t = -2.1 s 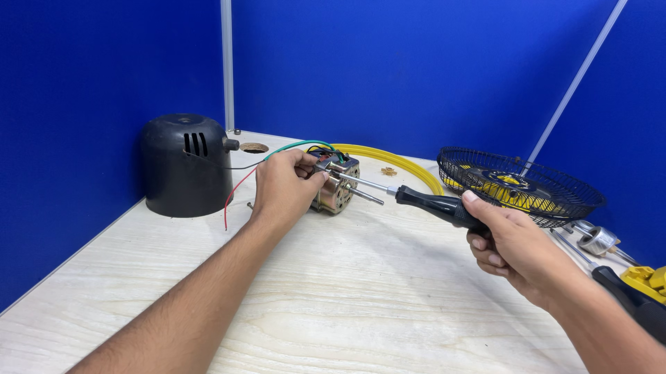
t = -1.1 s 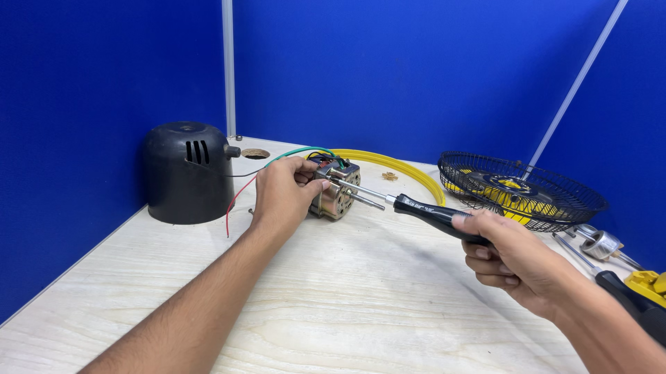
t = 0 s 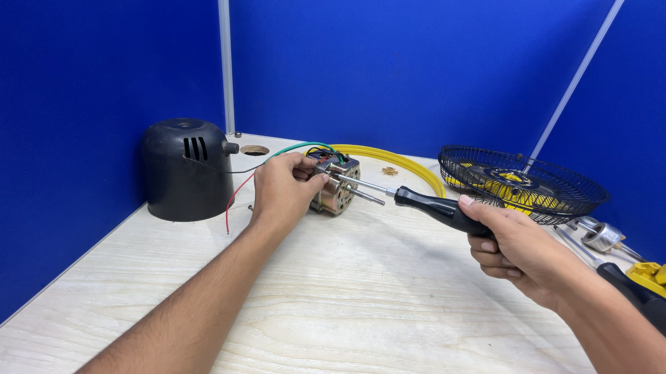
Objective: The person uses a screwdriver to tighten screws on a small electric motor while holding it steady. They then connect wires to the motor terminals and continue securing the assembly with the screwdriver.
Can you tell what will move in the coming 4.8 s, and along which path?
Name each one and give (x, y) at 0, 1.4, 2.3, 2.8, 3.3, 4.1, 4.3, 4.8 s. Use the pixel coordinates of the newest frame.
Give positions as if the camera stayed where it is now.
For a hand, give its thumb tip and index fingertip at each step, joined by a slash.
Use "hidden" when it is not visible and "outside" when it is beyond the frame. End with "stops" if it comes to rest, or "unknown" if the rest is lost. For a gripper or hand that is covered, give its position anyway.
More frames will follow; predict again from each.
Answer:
right hand: (468, 200)/(482, 233) (468, 204)/(471, 238) (463, 206)/(459, 233) (459, 205)/(464, 236) (458, 217)/(463, 216) (454, 219)/(463, 221) (457, 202)/(459, 233) (456, 202)/(459, 233)

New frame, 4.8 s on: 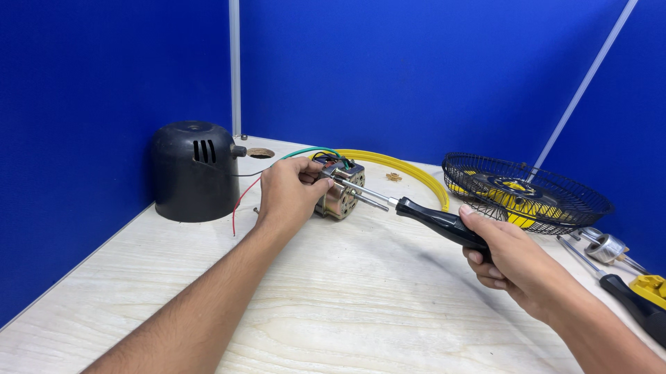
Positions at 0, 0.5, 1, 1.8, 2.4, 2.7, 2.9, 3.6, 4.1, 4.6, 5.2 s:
right hand: (462, 210)/(464, 241) (449, 223)/(468, 229) (453, 226)/(471, 237) (448, 222)/(459, 234) (455, 213)/(468, 239) (454, 226)/(476, 236) (460, 216)/(472, 242) (461, 220)/(463, 246) (456, 215)/(457, 244) (450, 230)/(459, 231) (456, 218)/(458, 246)

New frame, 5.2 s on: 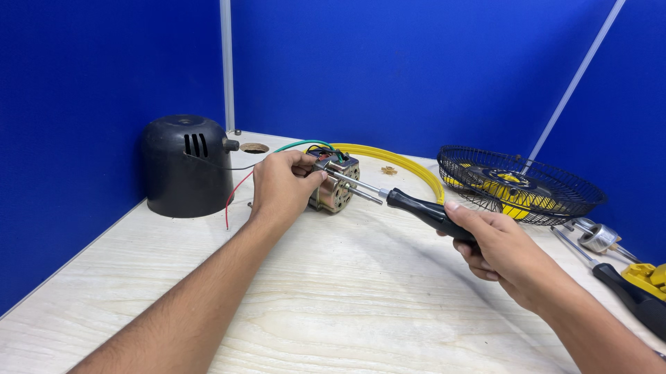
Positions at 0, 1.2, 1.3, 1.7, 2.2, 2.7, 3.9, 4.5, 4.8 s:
black-handled screwdriver: (417, 208) (417, 204) (417, 207) (417, 206) (428, 203) (433, 209) (430, 219) stops
left hand: (320, 176)/(316, 167) (322, 175)/(315, 164) (322, 176)/(315, 166) (304, 164)/(312, 160) (316, 169)/(318, 167) (323, 170)/(323, 166) stops
right hand: (451, 209)/(453, 237) (443, 214)/(453, 229) (451, 207)/(454, 234) (437, 222)/(446, 220) (458, 215)/(459, 226) (457, 212)/(454, 219) (451, 227)/(458, 246) (443, 232)/(451, 243) (439, 236)/(447, 235)

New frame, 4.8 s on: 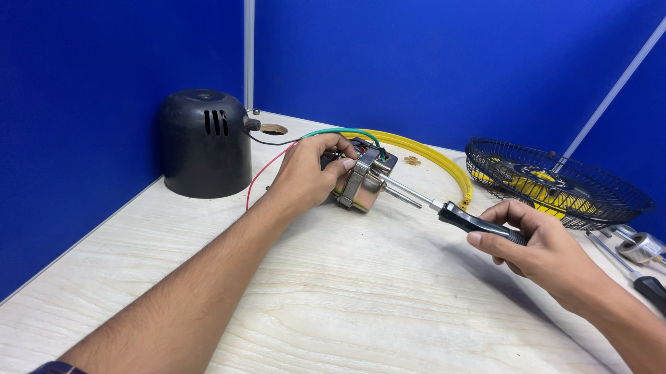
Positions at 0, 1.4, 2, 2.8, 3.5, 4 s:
right hand: (470, 236)/(478, 235) (475, 221)/(478, 235) (465, 240)/(474, 236) (470, 228)/(473, 241) (470, 237)/(473, 230) (475, 227)/(474, 243)

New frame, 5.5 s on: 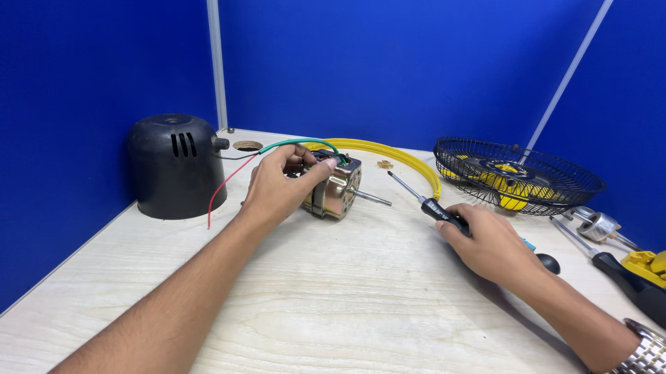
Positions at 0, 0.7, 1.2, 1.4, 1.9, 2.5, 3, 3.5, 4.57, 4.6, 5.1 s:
small metal electric motor with wires: (330, 186) (333, 183) (348, 170) (353, 173) (351, 166) (353, 183) (359, 186) (356, 188) (354, 186) (354, 186) (345, 179)
black-handled screwdriver: (439, 213) (447, 240) stops
small metal bolt: hidden hidden hidden hidden hidden hidden hidden (506, 265) (504, 264) (504, 264) (421, 193)
left hand: (331, 168)/(313, 169) (349, 187)/(321, 175) (367, 193)/(342, 140) (372, 211)/(325, 148) (346, 212)/(324, 177) (332, 234)/(310, 234) (311, 212)/(282, 206) (355, 184)/(335, 172) (346, 175)/(331, 169) (345, 173)/(332, 166) (421, 195)/(419, 180)
right hand: (442, 228)/(453, 227) (422, 199)/(439, 181) (368, 163)/(358, 179) (355, 190)/(370, 169) (351, 196)/(386, 147) (358, 209)/(387, 163) (362, 208)/(391, 165) (433, 188)/(436, 181) (501, 267)/(509, 271) (502, 266)/(510, 270) (437, 188)/(424, 201)

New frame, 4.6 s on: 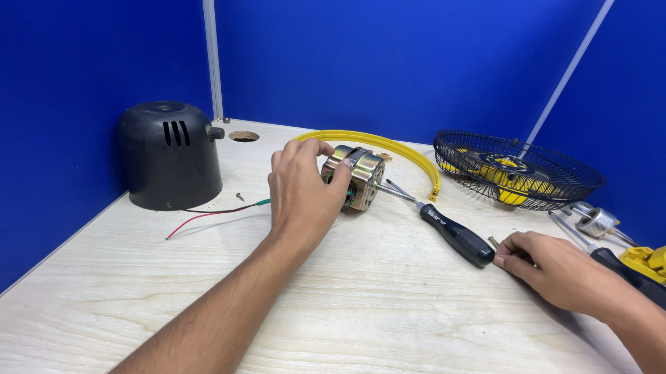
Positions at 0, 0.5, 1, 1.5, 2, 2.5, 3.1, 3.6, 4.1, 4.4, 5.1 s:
small metal bolt: (501, 259) (423, 186) (385, 181) (367, 171) (357, 171) stops
left hand: (344, 165)/(330, 158) (423, 188)/(421, 173) (378, 174)/(382, 171) (326, 154)/(324, 158) (335, 165)/(333, 171) (335, 164)/(335, 168) (336, 165)/(334, 172) (335, 162)/(332, 169) (348, 179)/(341, 175) (361, 187)/(337, 172) (349, 173)/(338, 173)
right hand: (498, 260)/(506, 264) (437, 181)/(424, 194) (396, 170)/(387, 175) (370, 169)/(372, 155) (364, 174)/(362, 166) (362, 168)/(361, 156) (364, 173)/(359, 159) (364, 173)/(359, 162) (364, 174)/(362, 163) (367, 173)/(364, 163) (368, 171)/(366, 161)

